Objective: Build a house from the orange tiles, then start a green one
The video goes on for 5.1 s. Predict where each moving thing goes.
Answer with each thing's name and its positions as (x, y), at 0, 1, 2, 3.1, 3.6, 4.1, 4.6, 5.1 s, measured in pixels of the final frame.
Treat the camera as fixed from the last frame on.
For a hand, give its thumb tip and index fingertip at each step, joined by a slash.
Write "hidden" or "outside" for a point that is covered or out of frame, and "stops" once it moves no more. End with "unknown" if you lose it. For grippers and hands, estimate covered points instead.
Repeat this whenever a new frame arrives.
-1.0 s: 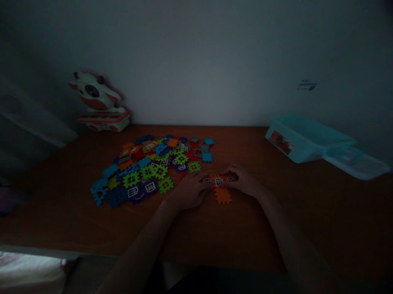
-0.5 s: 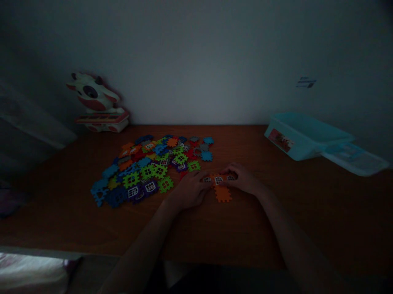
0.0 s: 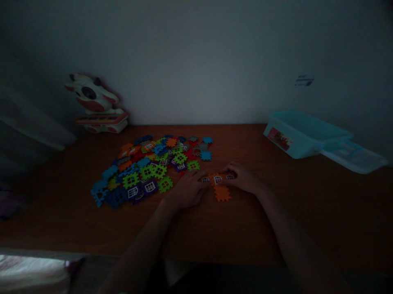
joined orange window tiles: (219, 182) (220, 184) (210, 190) (196, 187) stops
left hand: (206, 186)/(212, 184) (209, 188)/(213, 177) (206, 187)/(212, 177) (139, 154)/(138, 145) (127, 151)/(134, 146) (119, 186)/(129, 172) (92, 188)/(92, 178) (95, 188)/(100, 181)
right hand: (219, 181)/(221, 174) (219, 182)/(220, 177) (214, 176)/(217, 177) (219, 174)/(220, 176) (218, 173)/(218, 175) (177, 170)/(180, 170) (113, 166)/(127, 159) (132, 154)/(138, 157)

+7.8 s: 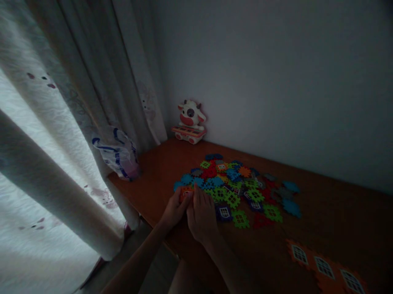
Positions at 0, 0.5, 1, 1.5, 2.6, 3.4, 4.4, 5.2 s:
left hand: (191, 193)/(190, 193) (187, 188)/(189, 188) (187, 187)/(191, 185) (188, 188)/(191, 186) (192, 190)/(195, 190) stops
right hand: (192, 203)/(192, 185) (221, 173)/(220, 168) (217, 169)/(216, 167) (192, 181)/(196, 193) (212, 151)/(218, 157) (216, 162)/(216, 161) (206, 176)/(207, 170) (218, 161)/(217, 163)

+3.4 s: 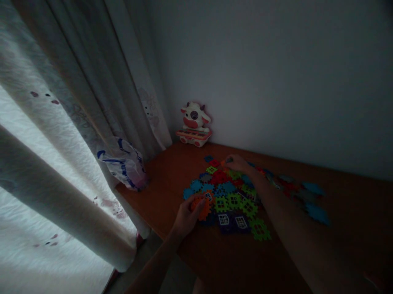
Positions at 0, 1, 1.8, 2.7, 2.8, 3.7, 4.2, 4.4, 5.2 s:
small bunch of orange tiles: hidden hidden hidden hidden hidden hidden (210, 181) (215, 176) (220, 192)
left hand: (204, 200)/(205, 197) (205, 201)/(206, 198) (205, 200)/(206, 198) (206, 202)/(201, 193) (206, 203)/(200, 194) stops
right hand: (225, 165)/(226, 164) (216, 182)/(217, 175) (228, 165)/(226, 166) (204, 193)/(204, 199) (203, 192)/(204, 193) (211, 189)/(217, 186) (211, 189)/(212, 184) (214, 179)/(216, 178) (224, 204)/(221, 196)

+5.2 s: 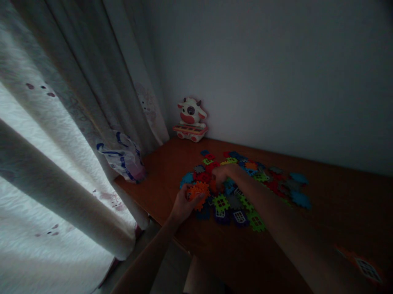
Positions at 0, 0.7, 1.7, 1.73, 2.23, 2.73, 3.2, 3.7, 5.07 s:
stack of orange tiles: (198, 194) (198, 194) (198, 193) (198, 193) (202, 190) (322, 212) (359, 221) (370, 230) (345, 223)
small bunch of orange tiles: (214, 183) (237, 158) (264, 154) (268, 154) (350, 217) hidden hidden hidden hidden
left hand: (202, 194)/(196, 188) (204, 193)/(197, 189) (203, 193)/(196, 188) (203, 193)/(196, 188) (209, 190)/(198, 184) (321, 206)/(299, 198) (341, 219)/(341, 206) (350, 239)/(350, 215) (254, 211)/(263, 216)
right hand: (218, 193)/(216, 186) (235, 160)/(235, 160) (260, 156)/(262, 148) (264, 156)/(266, 149) (357, 218)/(349, 215) (352, 219)/(332, 208) (370, 216)/(354, 212) (369, 219)/(361, 212) (342, 212)/(339, 213)

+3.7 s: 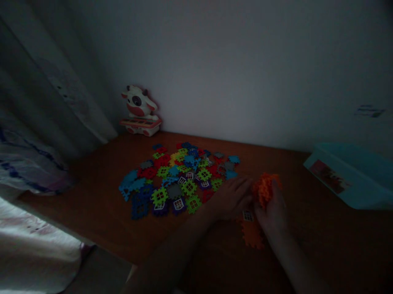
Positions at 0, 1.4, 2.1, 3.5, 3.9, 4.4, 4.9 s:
stack of orange tiles: (266, 189) (252, 188) (248, 187) (257, 187) (261, 194) (257, 197) (257, 197)
orange square tile: hidden hidden hidden (231, 187) (237, 199) stops
left hand: (251, 199)/(254, 182) (193, 194)/(200, 197) (193, 155)/(190, 148) (232, 191)/(231, 179) (222, 179)/(223, 174) (205, 159)/(202, 157) (198, 160)/(199, 156)
right hand: (264, 181)/(264, 178) (250, 180)/(251, 181) (246, 178)/(247, 182) (257, 177)/(257, 176) (257, 183)/(268, 177) (257, 186)/(262, 184) (256, 186)/(261, 183)

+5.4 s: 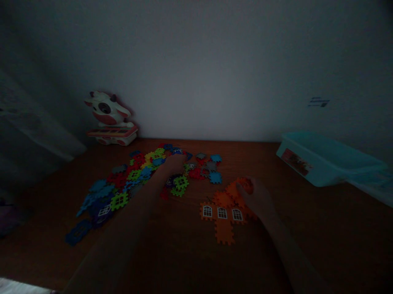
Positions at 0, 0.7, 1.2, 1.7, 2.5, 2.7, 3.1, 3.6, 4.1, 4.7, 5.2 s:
stack of orange tiles: (239, 192) (240, 192) (240, 191) (239, 191) (238, 191) (238, 191) (239, 191) (238, 192) (240, 193) (247, 196) (249, 203)
orange frame tile: hidden hidden hidden hidden (194, 170) (194, 170) (193, 168) (182, 152) (223, 185) (200, 181) (202, 188)
left hand: (181, 169)/(185, 164) (181, 169)/(183, 164) (202, 171)/(204, 167) (198, 166)/(201, 165) (188, 172)/(191, 165) (192, 166)/(188, 167) (193, 170)/(189, 167) (187, 152)/(186, 149) (221, 180)/(227, 178) (195, 179)/(200, 174) (198, 185)/(204, 181)
right hand: (238, 182)/(242, 179) (238, 182)/(241, 179) (238, 182)/(241, 179) (238, 182)/(241, 179) (237, 182)/(241, 179) (237, 183)/(241, 179) (237, 182)/(240, 179) (237, 183)/(241, 179) (236, 182)/(240, 179) (248, 177)/(250, 177) (264, 179)/(261, 179)

